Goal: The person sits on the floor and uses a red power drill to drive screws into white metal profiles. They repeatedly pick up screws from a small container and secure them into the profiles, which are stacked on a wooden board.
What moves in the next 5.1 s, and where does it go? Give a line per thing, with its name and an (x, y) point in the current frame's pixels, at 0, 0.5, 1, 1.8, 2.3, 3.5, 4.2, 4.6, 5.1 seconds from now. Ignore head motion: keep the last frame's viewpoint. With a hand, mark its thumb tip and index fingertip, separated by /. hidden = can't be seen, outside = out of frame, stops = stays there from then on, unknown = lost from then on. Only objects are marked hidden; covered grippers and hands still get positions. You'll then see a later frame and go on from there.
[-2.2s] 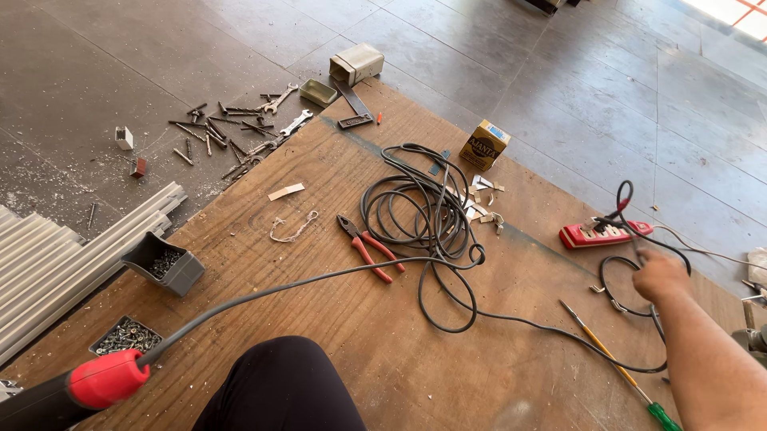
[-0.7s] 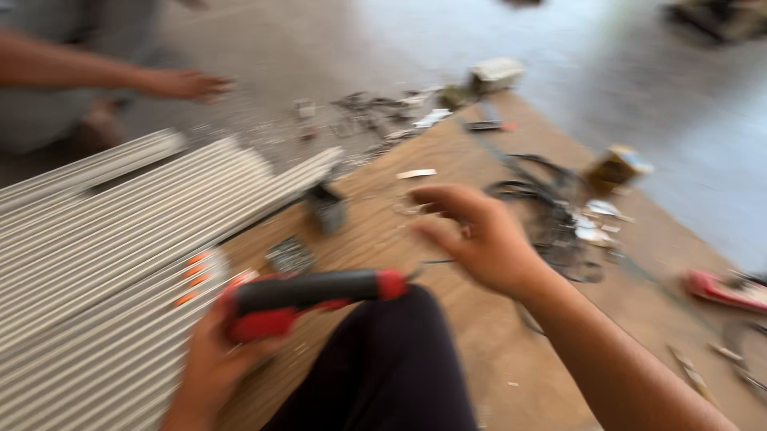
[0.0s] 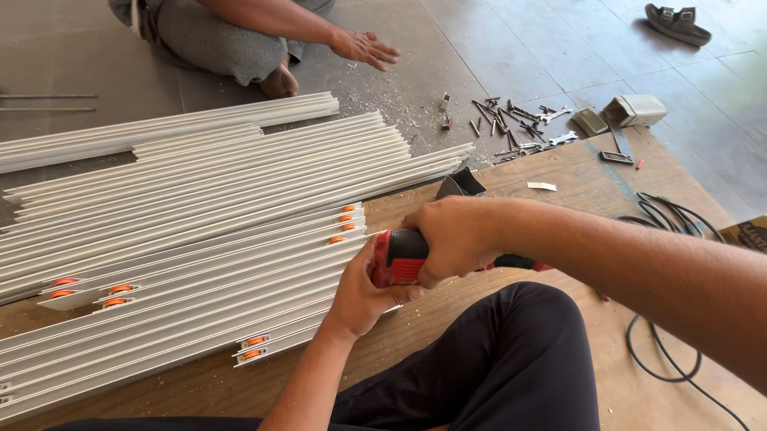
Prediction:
red and black power drill: (407, 257) (405, 258) (411, 278) (404, 265) (416, 271) (484, 240) (493, 229) (523, 244) (488, 255)
small metal screw: hidden hidden hidden hidden hidden hidden hidden (380, 235) (344, 246)
left hand: (424, 294)/(412, 240) (423, 295)/(410, 239) (393, 326)/(381, 262) (381, 327)/(376, 278) (381, 323)/(374, 276) (401, 250)/(403, 240) (428, 227)/(425, 228) (370, 236)/(380, 238) (335, 246)/(346, 247)
right hand: (426, 288)/(416, 251) (424, 288)/(406, 243) (446, 305)/(404, 258) (447, 275)/(382, 253) (464, 273)/(405, 256) (522, 258)/(479, 232) (525, 250)/(483, 213) (545, 278)/(515, 215) (519, 295)/(492, 230)

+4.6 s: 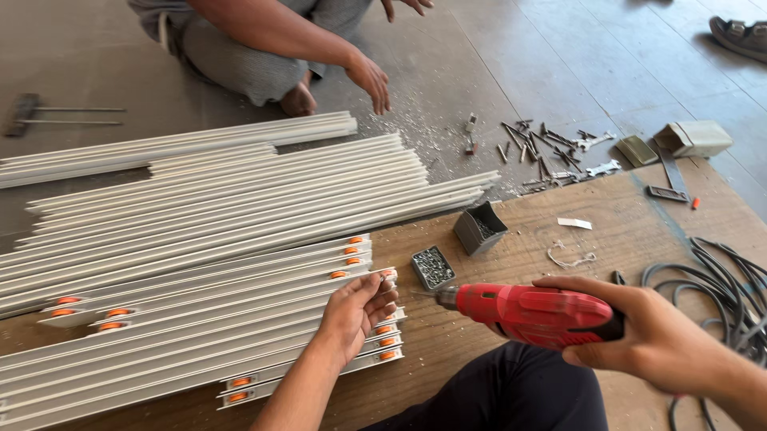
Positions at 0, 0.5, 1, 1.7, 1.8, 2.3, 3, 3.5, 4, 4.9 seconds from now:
red and black power drill: (537, 314) (495, 324) (485, 334) (433, 318) (428, 317) (412, 313) (384, 323) (373, 325) (378, 321) (377, 328)
small metal screw: (386, 278) (346, 289) (356, 309) hidden hidden hidden hidden hidden hidden hidden
left hand: (375, 278)/(386, 280) (336, 289)/(348, 289) (346, 309)/(354, 305) (375, 353)/(375, 324) (376, 354)/(375, 325) (377, 354)/(378, 327) (369, 353)/(374, 323) stops
right hand: (559, 360)/(530, 277) (527, 378)/(502, 294) (530, 385)/(489, 297) (455, 362)/(425, 281) (452, 356)/(425, 281) (429, 354)/(404, 279) (411, 360)/(381, 299) (411, 353)/(373, 302) (415, 349)/(372, 292) (420, 353)/(377, 307)

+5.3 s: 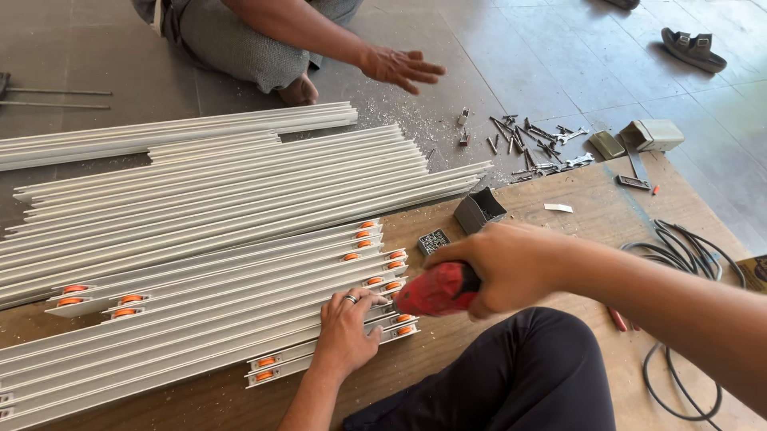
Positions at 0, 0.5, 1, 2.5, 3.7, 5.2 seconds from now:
red and black power drill: (439, 290) (518, 264) (516, 257) (506, 299) (484, 284) (493, 267)
small metal screw: hidden hidden hidden (428, 226) (346, 275) hidden
left hand: (378, 331)/(382, 302) (394, 301)/(397, 283) (442, 253)/(438, 248) (425, 230)/(426, 225) (334, 269)/(344, 272) (377, 301)/(388, 288)
right hand: (482, 322)/(433, 263) (550, 292)/(513, 242) (547, 284)/(514, 245) (537, 321)/(499, 283) (525, 327)/(479, 251) (532, 297)/(494, 237)

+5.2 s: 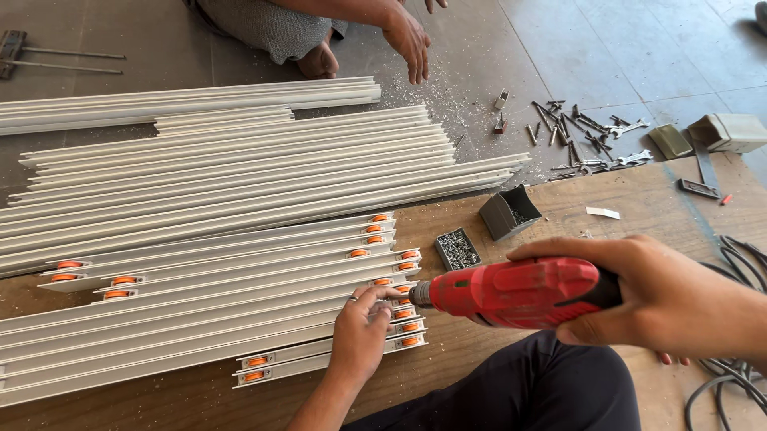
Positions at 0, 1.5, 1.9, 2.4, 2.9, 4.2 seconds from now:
red and black power drill: (518, 292) (457, 279) (456, 274) (452, 276) (444, 281) (425, 288)
left hand: (385, 309)/(399, 295) (400, 338)/(402, 291) (399, 337)/(401, 290) (404, 332)/(394, 286) (403, 330)/(394, 286) (386, 275)/(385, 268)
right hand: (563, 336)/(522, 256) (492, 319)/(452, 249) (485, 316)/(449, 251) (483, 299)/(468, 274) (458, 299)/(453, 274) (435, 327)/(420, 265)

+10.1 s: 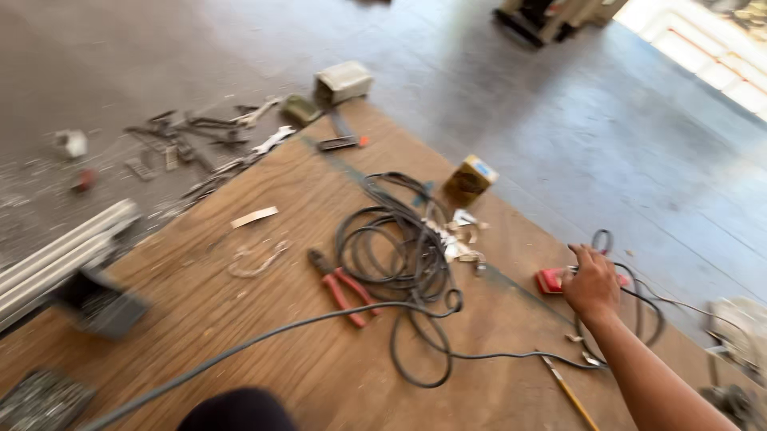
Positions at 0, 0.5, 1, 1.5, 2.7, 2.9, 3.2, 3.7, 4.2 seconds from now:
red and black power drill: hidden outside outside outside outside outside (107, 354) (78, 390) (96, 403)
right hand: (571, 269)/(576, 242) outside/(2, 386) outside outside outside outside/(19, 368) (112, 395)/(132, 303) outside/(92, 351) outside/(115, 353)

